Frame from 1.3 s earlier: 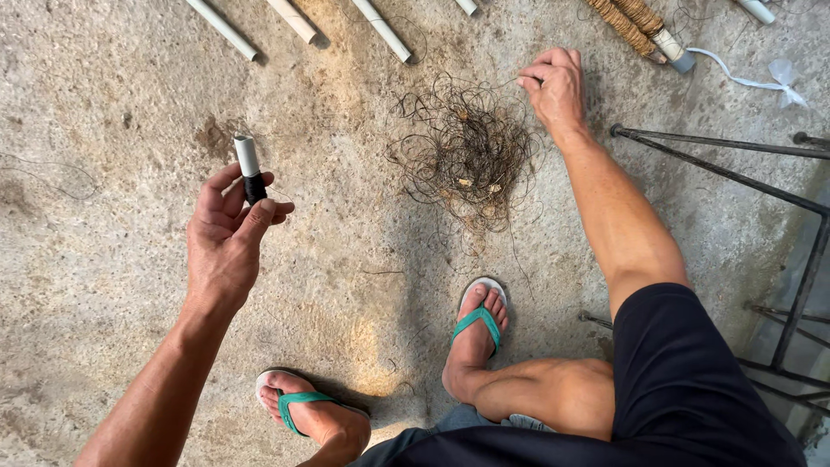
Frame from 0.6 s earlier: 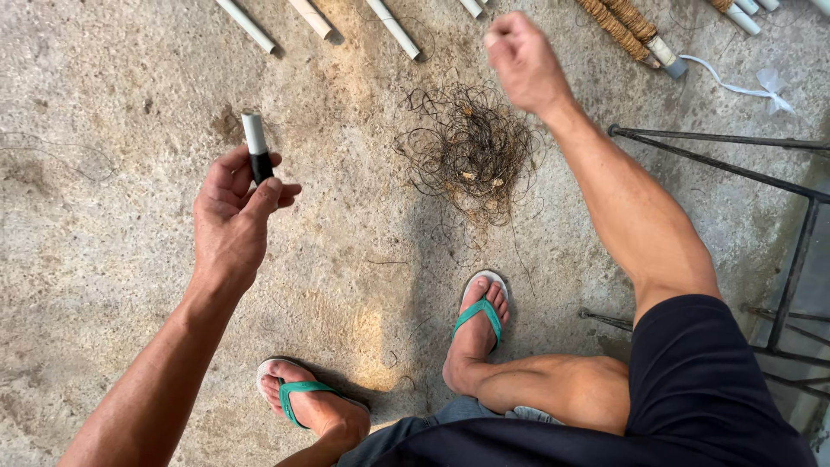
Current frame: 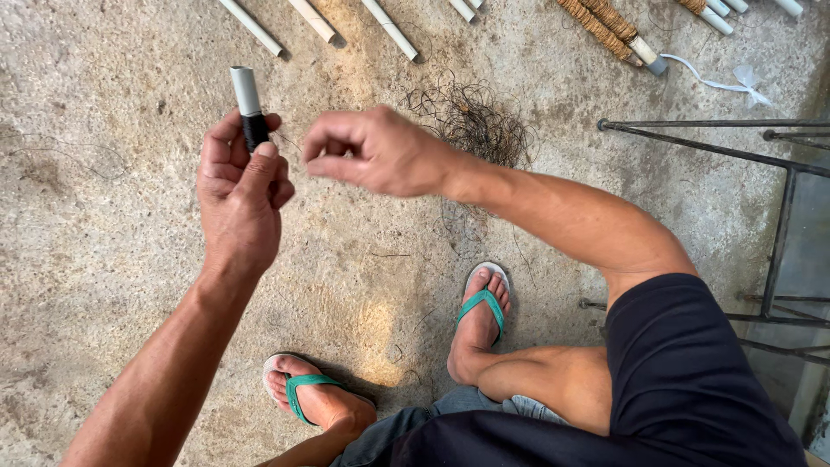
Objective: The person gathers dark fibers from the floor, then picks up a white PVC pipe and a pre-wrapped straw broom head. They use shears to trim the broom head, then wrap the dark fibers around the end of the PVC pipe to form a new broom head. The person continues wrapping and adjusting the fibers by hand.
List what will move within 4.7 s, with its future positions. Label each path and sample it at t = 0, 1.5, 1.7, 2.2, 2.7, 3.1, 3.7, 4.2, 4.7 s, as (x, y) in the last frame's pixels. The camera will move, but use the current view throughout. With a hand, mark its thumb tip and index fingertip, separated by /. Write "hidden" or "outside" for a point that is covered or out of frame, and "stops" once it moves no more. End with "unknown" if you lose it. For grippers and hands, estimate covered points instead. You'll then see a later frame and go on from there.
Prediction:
short white PVC pipe wound with black fiber: (253, 119) (8, 132) (9, 132) (31, 153) (76, 180) (89, 186) (114, 188) (128, 173) (238, 108)
long thin dark fiber strand: (296, 162) (303, 91) (312, 81) (324, 73) (328, 73) (332, 68) (345, 62) (346, 39) (321, 103)
left hand: (268, 145)/(254, 111) (41, 146)/(12, 128) (42, 147)/(11, 131) (59, 170)/(36, 155) (98, 197)/(76, 179) (107, 203)/(88, 185) (129, 203)/(111, 186) (141, 192)/(121, 174) (244, 140)/(239, 95)
right hand: (316, 172)/(316, 168) outside outside outside outside outside outside outside (379, 79)/(387, 88)

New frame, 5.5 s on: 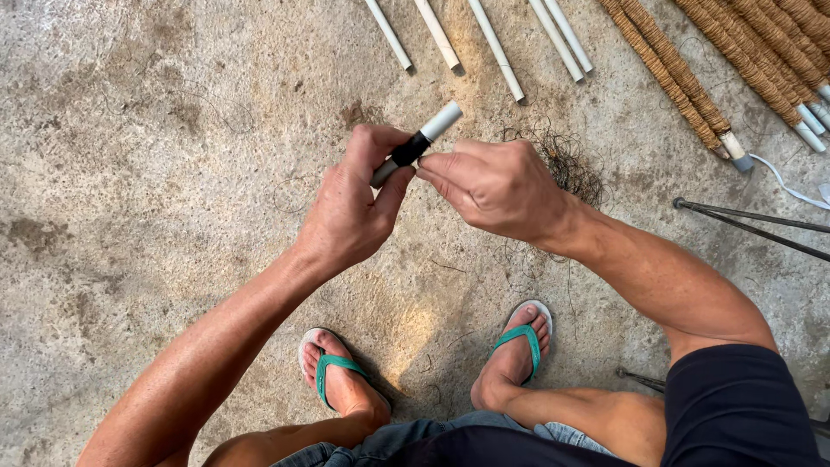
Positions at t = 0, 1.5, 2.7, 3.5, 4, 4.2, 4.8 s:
short white PVC pipe wound with black fiber: (415, 145) (414, 159) (436, 157) (447, 192) (423, 166) (447, 192) (443, 181)
long thin dark fiber strand: (416, 165) (436, 131) (430, 177) (446, 179) (415, 195) (418, 199) (428, 211)
left hand: (408, 172)/(400, 142) (409, 176)/(410, 147) (425, 165)/(429, 158) (438, 192)/(437, 192) (411, 159)/(413, 171) (436, 184)/(433, 195) (431, 179)/(428, 188)
right hand: (427, 180)/(422, 168) (486, 141)/(452, 112) (438, 190)/(452, 177) (451, 173)/(447, 180) (424, 225)/(422, 216) (439, 183)/(435, 184) (433, 232)/(433, 230)

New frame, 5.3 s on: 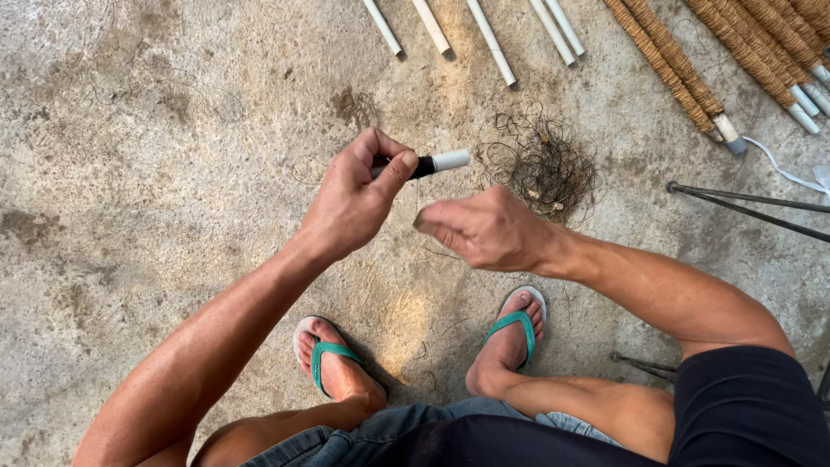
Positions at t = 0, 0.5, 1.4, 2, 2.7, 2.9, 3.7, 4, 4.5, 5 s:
short white PVC pipe wound with black fiber: (423, 166) (431, 189) (435, 186) (434, 205) (430, 176) (437, 207) (432, 200) (429, 176) (434, 196) (428, 207)
long thin dark fiber strand: (418, 198) hidden hidden (442, 185) (421, 212) (444, 184) (437, 183) (420, 205) (427, 195) (433, 185)
left hand: (412, 162)/(404, 173) (425, 180)/(415, 164) (421, 179)/(417, 156) (424, 195)/(423, 169) (417, 169)/(408, 140) (430, 197)/(426, 162) (423, 190)/(419, 168) (413, 170)/(407, 155) (416, 182)/(412, 169) (424, 194)/(419, 176)
right hand: (430, 233)/(427, 229) (449, 186)/(451, 192) (435, 200)/(432, 206) (455, 173)/(450, 187) (420, 245)/(415, 246) (456, 161)/(450, 171) (446, 164)/(443, 177) (422, 232)/(417, 234) (426, 190)/(424, 198) (442, 170)/(441, 178)

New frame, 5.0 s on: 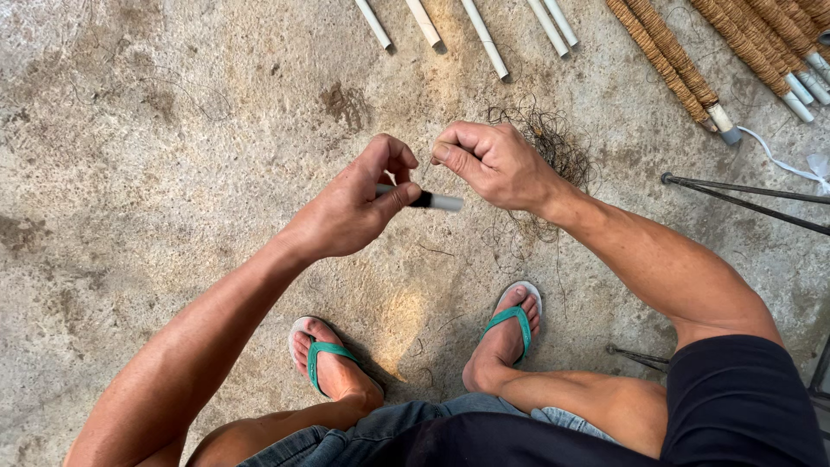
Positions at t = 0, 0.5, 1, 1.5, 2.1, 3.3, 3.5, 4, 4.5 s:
short white PVC pipe wound with black fiber: (421, 198) (411, 182) (419, 177) (419, 174) (425, 180) (410, 172) (391, 168) (399, 161) (415, 164)
long thin dark fiber strand: (427, 176) (420, 194) (414, 212) (419, 196) hidden hidden hidden hidden hidden
left hand: (416, 185)/(411, 168) (405, 174)/(399, 159) (412, 175)/(404, 163) (408, 166)/(410, 151) (412, 177)/(427, 170) (411, 178)/(415, 176) (392, 166)/(399, 167) (401, 157)/(405, 161) (416, 161)/(420, 164)
right hand: (436, 161)/(435, 169) (435, 194)/(433, 204) (417, 243)/(412, 243) (425, 214)/(422, 216) (433, 198)/(435, 198) (432, 200)/(437, 204) (494, 183)/(500, 190) (537, 257)/(547, 245) (540, 250)/(545, 248)

